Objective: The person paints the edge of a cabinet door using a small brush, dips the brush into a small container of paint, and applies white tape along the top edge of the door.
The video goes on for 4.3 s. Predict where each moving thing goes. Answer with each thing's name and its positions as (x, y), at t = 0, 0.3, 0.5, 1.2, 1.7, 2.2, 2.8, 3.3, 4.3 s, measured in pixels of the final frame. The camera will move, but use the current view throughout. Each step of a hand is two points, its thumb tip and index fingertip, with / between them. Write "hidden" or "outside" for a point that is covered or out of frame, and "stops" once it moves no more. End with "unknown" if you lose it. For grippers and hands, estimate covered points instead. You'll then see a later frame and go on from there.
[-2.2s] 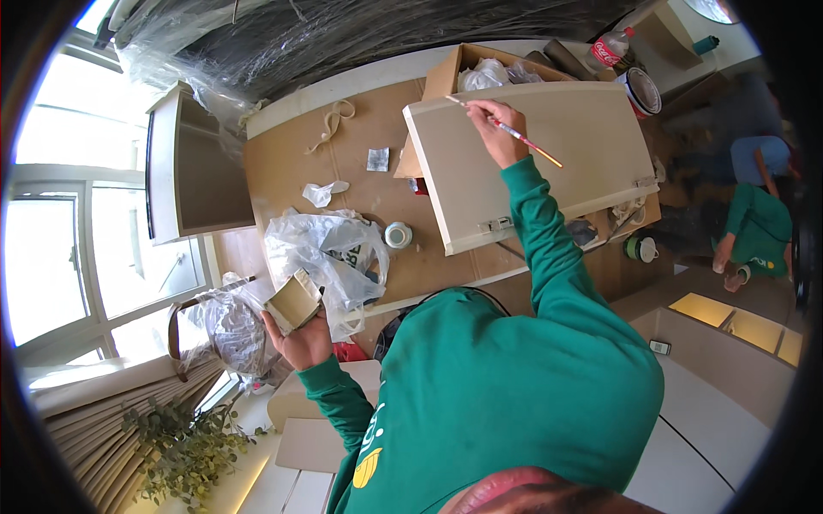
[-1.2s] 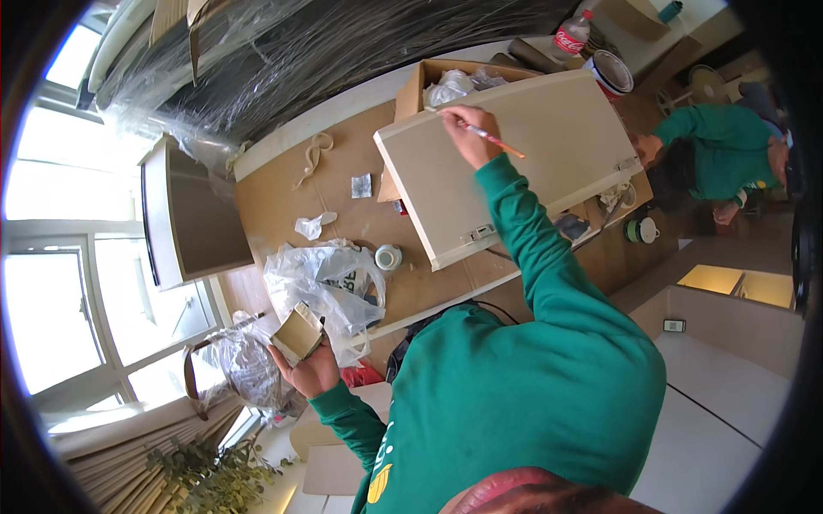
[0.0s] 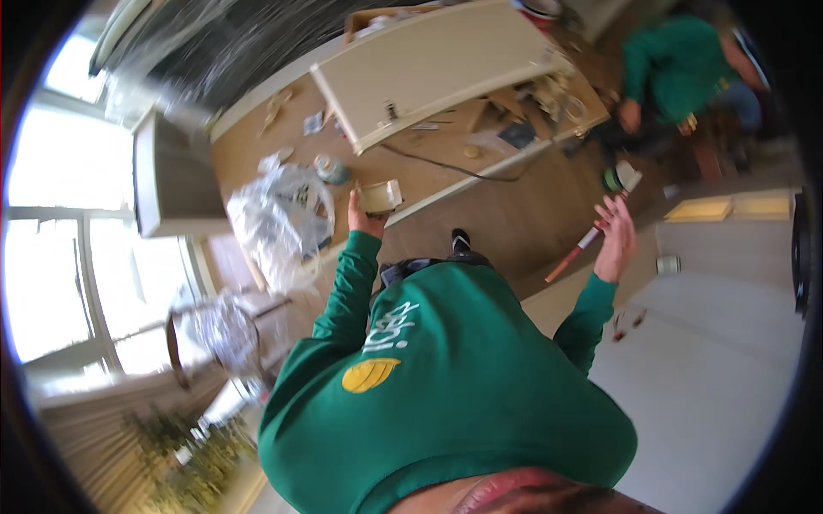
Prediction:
small red-handled paintbrush: (585, 242) (591, 147) (502, 99) (267, 136) (282, 133) (299, 131) stops
small square paint container: (379, 197) (335, 214) (274, 197) (275, 154) (256, 155) stops
strip of white masking tape: (405, 23) (405, 23) (405, 23) (405, 23) (405, 23) (405, 23) (405, 23) outside (196, 49)
left hand: (350, 192)/(365, 188) (304, 220)/(318, 207) (251, 208)/(262, 194) (253, 154)/(265, 164) (215, 221)/(219, 216) (240, 248)/(241, 243) (302, 312)/(297, 310) (294, 256)/(286, 254) (220, 39)/(221, 41)
right hand: (618, 216)/(617, 196) (590, 145)/(592, 138) (507, 114)/(504, 93) (286, 135)/(283, 132) (255, 154)/(253, 147) (500, 3)/(505, 5) (494, 4)/(503, 7) outside unknown

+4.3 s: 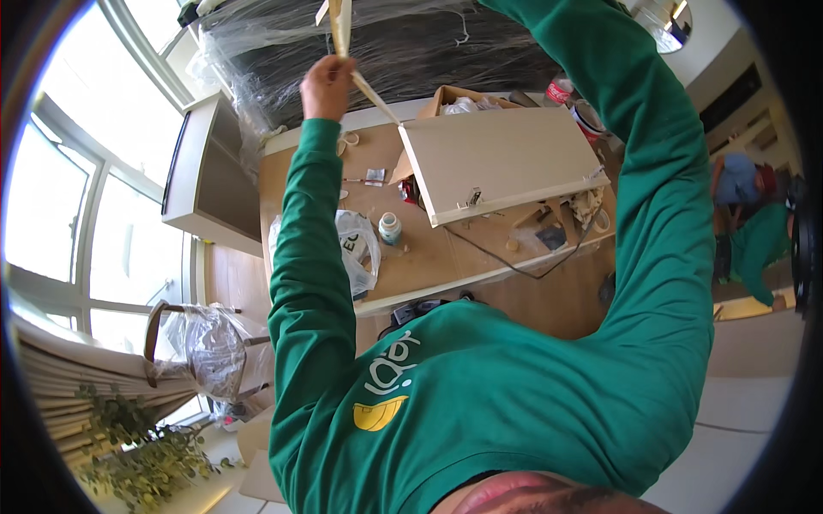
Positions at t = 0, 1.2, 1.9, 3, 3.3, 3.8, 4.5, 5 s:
strip of white masking tape: (345, 62) (328, 147) (352, 164) stops
strip of white masking tape: (525, 198) (525, 198) (525, 198) (558, 182) (544, 137) (317, 151) (320, 188) hidden
left hand: (348, 61)/(345, 63) (325, 135)/(319, 132) (371, 181)/(371, 186) (424, 214)/(414, 209) (427, 209)/(423, 204) (271, 202)/(268, 200) (308, 183)/(300, 174) (365, 163)/(351, 159)
right hand: outside (604, 269)/(603, 265) (598, 182)/(599, 183) (641, 135)/(638, 132) (683, 52)/(681, 45) outside (573, 104)/(577, 90) (609, 147)/(611, 147)

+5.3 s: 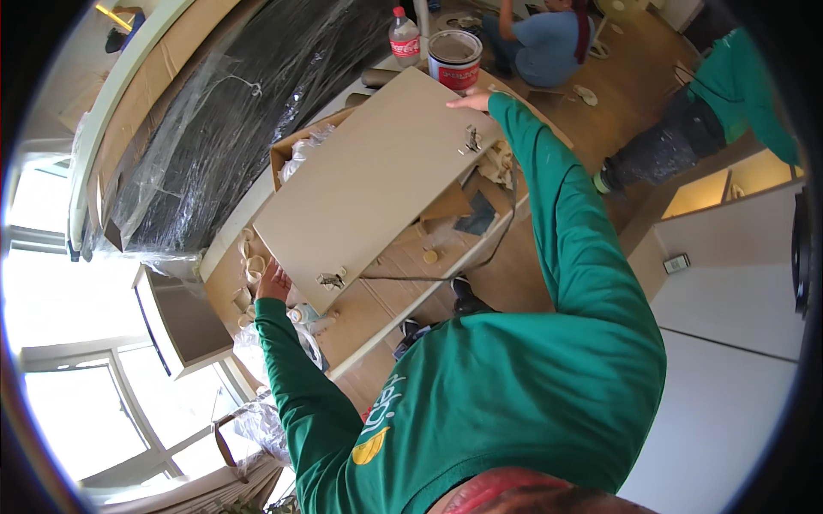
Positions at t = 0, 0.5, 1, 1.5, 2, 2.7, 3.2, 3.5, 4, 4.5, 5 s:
beige cabinet door: (373, 182) (346, 141) (268, 268) (303, 269) (351, 181) (378, 199) (361, 194) stops
left hand: (268, 259)/(274, 255) (238, 273)/(226, 269) (148, 343)/(143, 340) (174, 364)/(157, 334) (217, 284)/(215, 278) (273, 278)/(263, 270) (255, 301)/(251, 295) (273, 360)/(264, 360) (286, 383)/(276, 384) (245, 355)/(238, 352) (260, 289)/(249, 284)
right hand: (446, 104)/(458, 105) (502, 67)/(493, 40) (645, 80)/(658, 43) (619, 88)/(626, 41) (484, 96)/(473, 76) (487, 140)/(488, 115) (541, 148)/(544, 138) (563, 167)/(567, 157) (424, 152)/(422, 136) (396, 223)/(397, 207) (479, 280)/(485, 263)

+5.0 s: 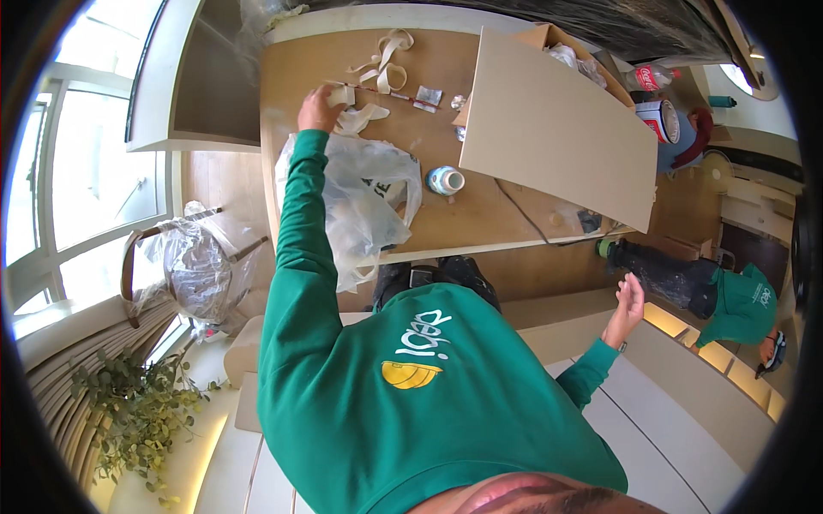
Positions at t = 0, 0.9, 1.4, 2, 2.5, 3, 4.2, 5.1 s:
roll of white masking tape: (632, 217) (632, 217) (632, 217) (627, 212) (631, 264) (627, 288) (645, 307) (679, 271)
left hand: (343, 105)/(332, 89) (351, 152)/(345, 134) (394, 154)/(384, 134) (542, 256)/(538, 235) (628, 187)/(633, 159) (631, 188)/(637, 163) (628, 174)/(653, 155) (664, 267)/(669, 245)
right hand: (627, 285)/(631, 275) (557, 271)/(560, 259) (580, 273)/(582, 265) (612, 217)/(619, 211) (620, 265)/(620, 263) (617, 288)/(616, 287) (636, 308)/(634, 304) (662, 277)/(661, 270)

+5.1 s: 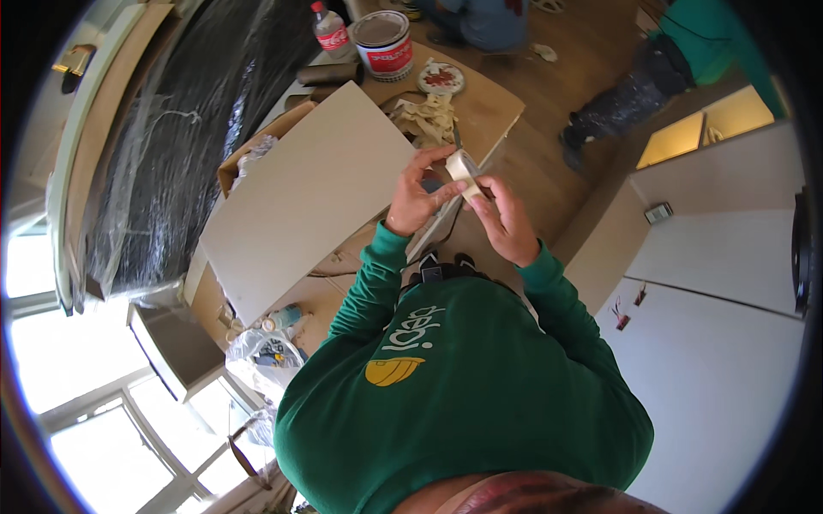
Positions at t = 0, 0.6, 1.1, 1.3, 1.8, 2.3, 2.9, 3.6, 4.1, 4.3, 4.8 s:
roll of white masking tape: (464, 176) (444, 211) (462, 216) (465, 213) (459, 208) (460, 205) (464, 205) (469, 206) stops
left hand: (465, 186)/(454, 150) (369, 127)/(369, 126) (333, 76)/(324, 79) (337, 78)/(331, 81) (346, 79)/(339, 81) stops
right hand: (475, 200)/(473, 190) (441, 217)/(451, 177) (465, 252)/(462, 224) (470, 248)/(467, 222) (472, 247)/(468, 221) (472, 251)/(468, 224) stops

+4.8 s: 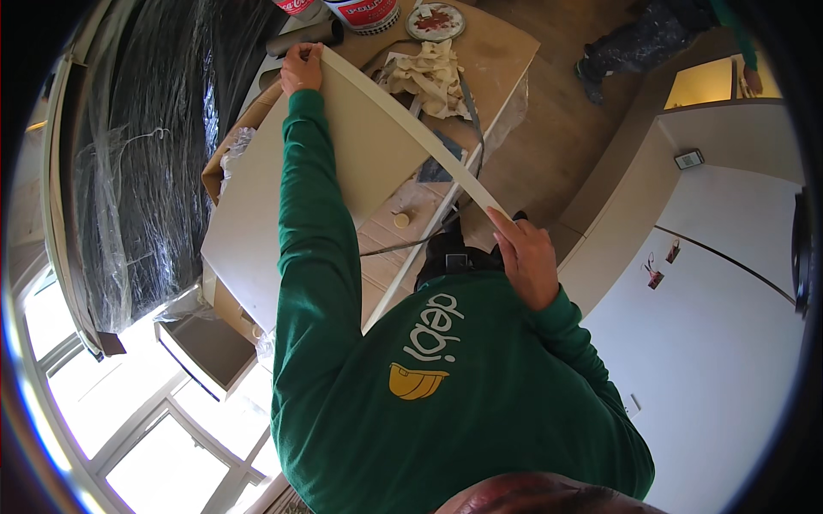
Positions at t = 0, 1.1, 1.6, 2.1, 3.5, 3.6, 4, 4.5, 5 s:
left hand: (321, 44)/(311, 49) (319, 44)/(310, 48) (336, 53)/(321, 29) (348, 84)/(347, 59) (362, 82)/(343, 57) (363, 82)/(343, 57) unknown
right hand: (501, 238)/(493, 209) (501, 235)/(494, 206) (502, 235)/(496, 206) (500, 246)/(493, 213) (500, 238)/(495, 209) (500, 238)/(495, 208) (500, 239)/(495, 207) (498, 236)/(493, 207) (494, 217)/(498, 195)

